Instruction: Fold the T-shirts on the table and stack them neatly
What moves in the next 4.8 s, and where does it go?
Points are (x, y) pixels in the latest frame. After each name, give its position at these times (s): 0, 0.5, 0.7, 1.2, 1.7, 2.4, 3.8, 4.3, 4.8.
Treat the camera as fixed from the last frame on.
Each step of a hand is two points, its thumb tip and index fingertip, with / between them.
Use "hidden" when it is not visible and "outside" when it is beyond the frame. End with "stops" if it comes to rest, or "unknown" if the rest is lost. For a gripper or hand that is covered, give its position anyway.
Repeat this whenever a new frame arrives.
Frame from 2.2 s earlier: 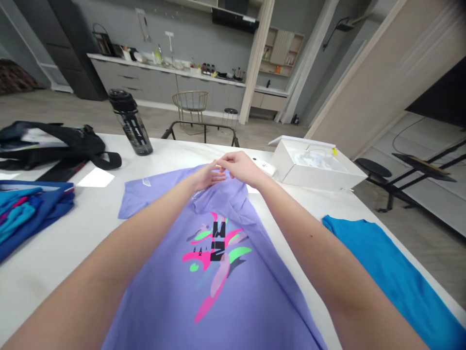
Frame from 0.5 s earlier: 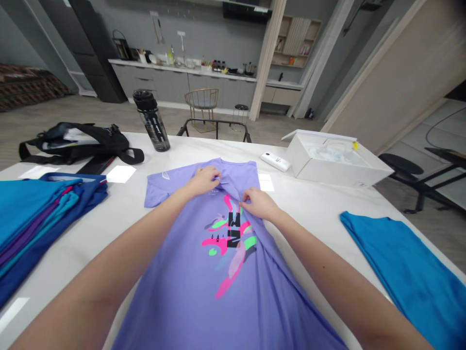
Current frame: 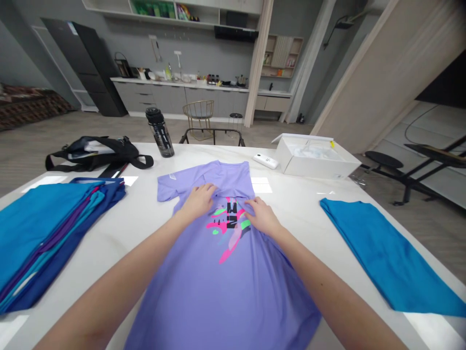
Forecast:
purple T-shirt with colorful print: (222, 233) (222, 239) (222, 241) (223, 260) (220, 261) (218, 263) stops
left hand: (210, 199)/(217, 192) (258, 247)/(268, 237) (265, 261)/(274, 255) (282, 312)/(294, 310) outside/(264, 349) outside outside outside outside
right hand: (246, 213)/(245, 203) (274, 256)/(272, 252) (286, 279)/(281, 266) (315, 349)/(302, 328) outside outside outside outside outside/(278, 349)

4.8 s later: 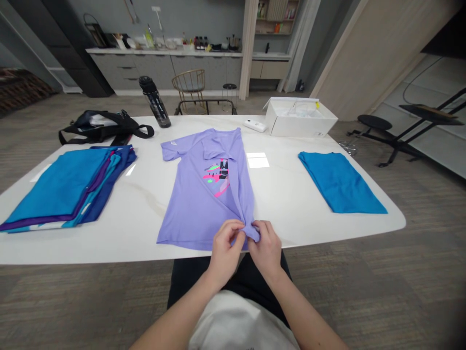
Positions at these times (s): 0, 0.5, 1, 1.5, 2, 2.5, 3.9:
left hand: (241, 231)/(244, 229) (242, 235)/(249, 223) (257, 225)/(264, 221) (265, 209)/(276, 204) (269, 226)/(279, 223) (178, 244)/(186, 232) (146, 239)/(148, 234)
right hand: (255, 234)/(252, 226) (264, 235)/(261, 224) (268, 228)/(270, 225) (265, 231)/(264, 229) (273, 224)/(274, 221) (292, 226)/(294, 218) (285, 230)/(278, 227)

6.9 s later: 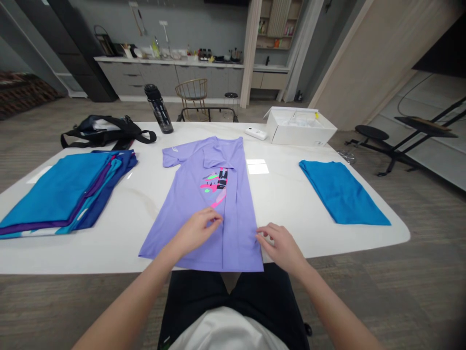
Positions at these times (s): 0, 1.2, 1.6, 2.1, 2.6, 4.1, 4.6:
purple T-shirt with colorful print: (211, 197) (214, 191) (214, 192) (212, 185) (212, 188) (208, 195) (207, 196)
left hand: (221, 220)/(225, 223) (209, 139)/(208, 141) (204, 140)/(203, 137) (212, 159)/(216, 158) (198, 156)/(202, 157) (232, 245)/(234, 245) (227, 246)/(232, 247)
right hand: (257, 236)/(255, 233) (239, 137)/(240, 138) (239, 138)/(241, 139) (225, 157)/(231, 158) (216, 167)/(219, 169) (245, 254)/(247, 244) (267, 250)/(260, 240)

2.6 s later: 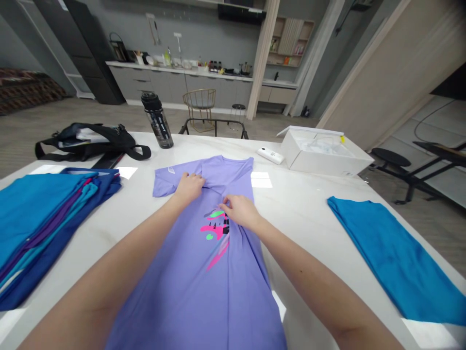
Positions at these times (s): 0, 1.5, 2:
purple T-shirt with colorful print: (215, 233) (209, 269) (208, 276)
left hand: (200, 184)/(204, 185) outside outside
right hand: (222, 204)/(225, 205) outside outside

